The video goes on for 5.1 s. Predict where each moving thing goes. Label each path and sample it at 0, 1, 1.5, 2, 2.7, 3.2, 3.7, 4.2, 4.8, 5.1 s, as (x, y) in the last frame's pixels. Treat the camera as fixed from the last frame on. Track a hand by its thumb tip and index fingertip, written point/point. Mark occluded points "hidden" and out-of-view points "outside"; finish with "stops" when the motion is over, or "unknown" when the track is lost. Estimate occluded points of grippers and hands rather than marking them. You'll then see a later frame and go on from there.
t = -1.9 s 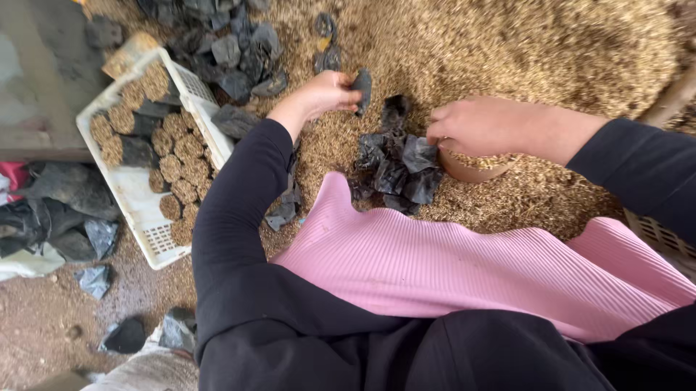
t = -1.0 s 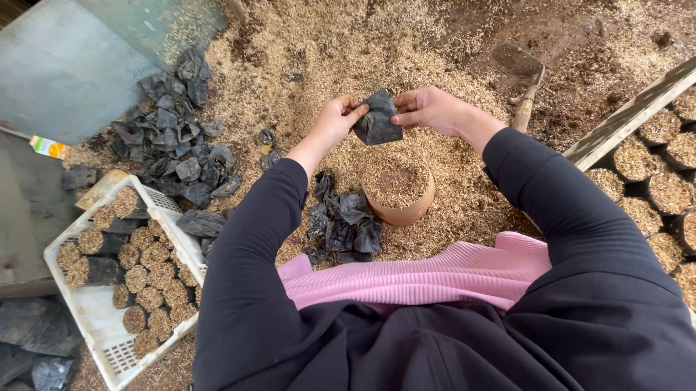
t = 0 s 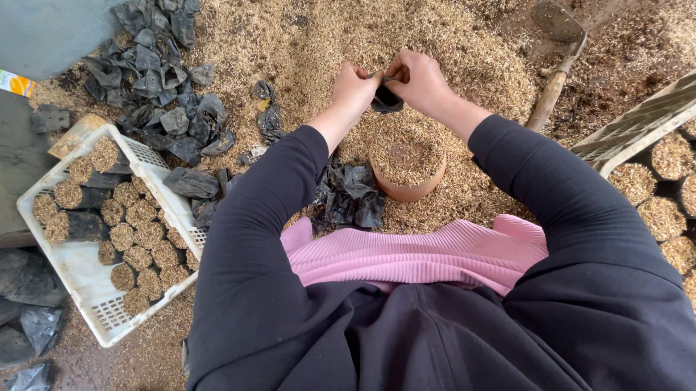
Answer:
black plastic seedling bag: (386, 97) (343, 84) (381, 124) (402, 135) (402, 139) (406, 141) (398, 138) (404, 140) stops
left hand: (382, 72)/(365, 73) (323, 82)/(336, 74) (366, 124)/(375, 109) (395, 136)/(396, 120) (387, 132)/(386, 131) (388, 136)/(400, 118) (391, 144)/(394, 137) (392, 145)/(397, 123) (387, 144)/(400, 126) (389, 148)/(394, 125)
right hand: (393, 83)/(394, 75) (349, 124)/(358, 79) (385, 81)/(384, 76) (404, 122)/(415, 83) (424, 91)/(415, 91) (412, 107)/(413, 103) (413, 139)/(404, 123) (432, 126)/(414, 135) (426, 122)/(429, 126) (418, 130)/(407, 122)

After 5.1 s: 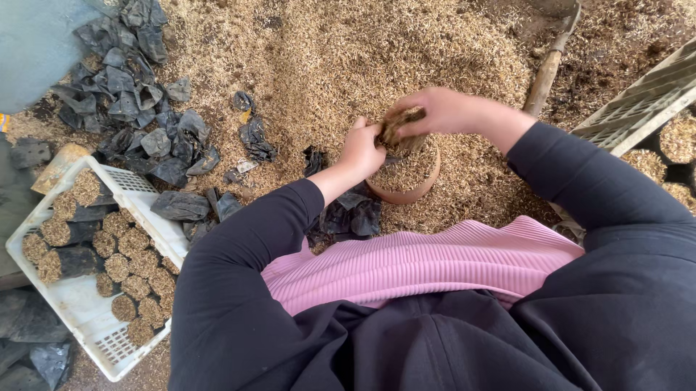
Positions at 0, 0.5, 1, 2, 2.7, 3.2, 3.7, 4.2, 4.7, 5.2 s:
left hand: (380, 148)/(384, 124) (379, 141)/(383, 125) (380, 147)/(387, 119) (385, 148)/(385, 119) (386, 150)/(386, 125) (382, 146)/(388, 124) (380, 148)/(380, 126) (396, 160)/(399, 148) (380, 159)/(383, 159) (383, 165)/(384, 164)
right hand: (408, 129)/(396, 121) (399, 148)/(385, 142) (436, 105)/(440, 93) (401, 144)/(386, 138) (402, 130)/(390, 121) (399, 149)/(385, 144) (421, 133)/(409, 117) (418, 132)/(411, 120) (404, 150)/(389, 142) (403, 157)/(387, 148)

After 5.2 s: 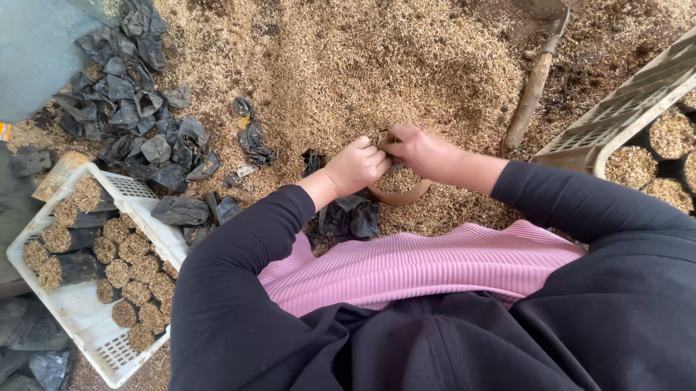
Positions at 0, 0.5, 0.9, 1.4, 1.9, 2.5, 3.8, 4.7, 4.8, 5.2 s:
black plastic seedling bag: (388, 150) (399, 151) (399, 149) (396, 158) (396, 153) (388, 161) (399, 165) (396, 155) (395, 155) (391, 160)
left hand: (380, 166)/(382, 165) (392, 168)/(391, 167) (389, 140)/(377, 136) (383, 157)/(385, 161) (385, 156)/(384, 162) (382, 158)/(383, 167) (383, 173)/(398, 156) (383, 173)/(386, 170) (381, 175)/(384, 172) (378, 175)/(379, 172)
right hand: (401, 158)/(384, 150) (410, 140)/(392, 142) (417, 162)/(415, 138) (403, 151)/(393, 144) (399, 139)/(389, 135) (406, 168)/(393, 164) (419, 187)/(403, 182) (399, 146)/(389, 146) (396, 145)/(385, 141) (398, 160)/(388, 155)

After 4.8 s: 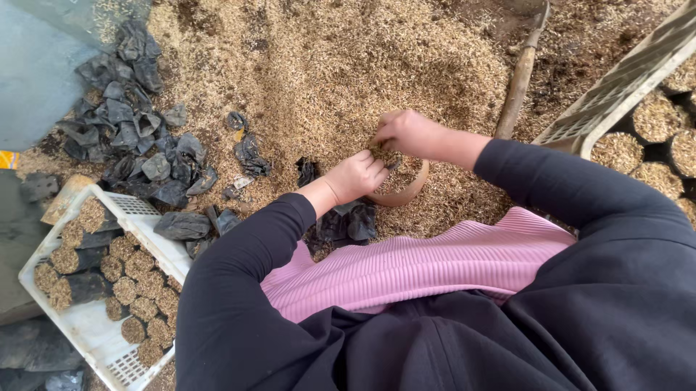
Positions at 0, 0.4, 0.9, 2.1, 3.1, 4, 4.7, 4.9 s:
black plastic seedling bag: (387, 156) (384, 162) (384, 155) outside outside outside outside outside
left hand: (375, 177)/(378, 174) (372, 178)/(373, 175) (376, 142)/(358, 139) (337, 138)/(338, 129) (320, 194)/(321, 183) (311, 204)/(310, 193) (304, 191)/(304, 181) (292, 164)/(281, 163)
right hand: (388, 147)/(376, 143) (391, 162)/(381, 157) (382, 132)/(389, 121) outside outside outside outside outside

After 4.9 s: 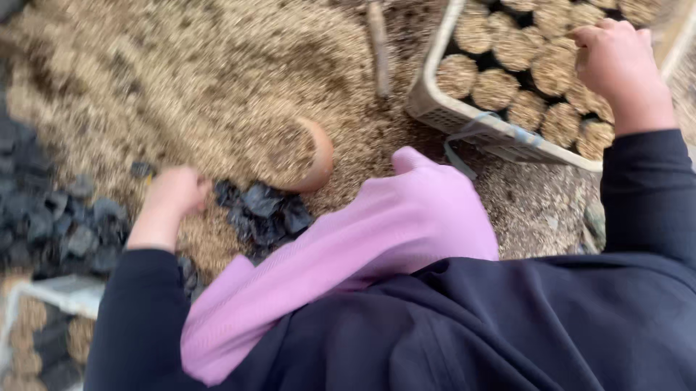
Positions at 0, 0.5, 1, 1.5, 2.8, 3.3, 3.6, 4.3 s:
black plastic seedling bag: (261, 200) (261, 200) (238, 161) (229, 130) (238, 135) (268, 130) (262, 137) (278, 132)
left hand: (211, 185)/(201, 188) (249, 195)/(242, 191) (266, 172)/(239, 162) (232, 135)/(233, 142) (236, 148)/(235, 130) (281, 131)/(276, 126) (284, 138)/(278, 135) (282, 144)/(277, 127)
right hand: (577, 52)/(568, 43) (299, 148)/(293, 146) (261, 157)/(254, 149) (253, 126)/(249, 105) (237, 120)/(237, 109) (254, 120)/(242, 90) (287, 138)/(273, 133) (287, 80)/(296, 39)

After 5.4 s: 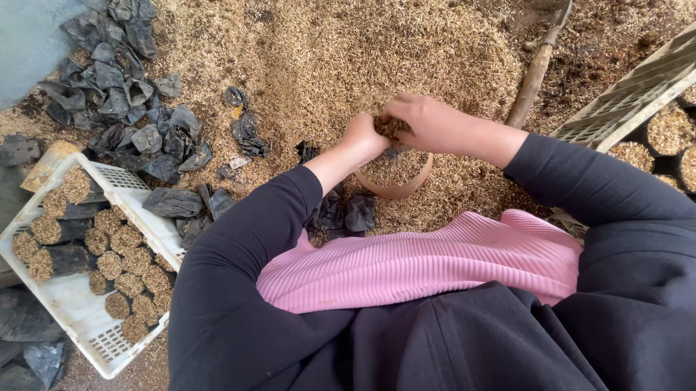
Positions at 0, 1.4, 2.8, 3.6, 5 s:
black plastic seedling bag: (389, 131) (381, 145) (386, 147) (385, 119) (387, 139)
left hand: (389, 141)/(385, 138) (368, 150)/(375, 130) (363, 148)/(368, 146) (364, 119)/(375, 115) (371, 144)/(371, 130)
right hand: (402, 134)/(389, 122) (390, 158)/(377, 147) (419, 129)/(397, 118) (394, 191)/(384, 176) (411, 85)/(405, 85)

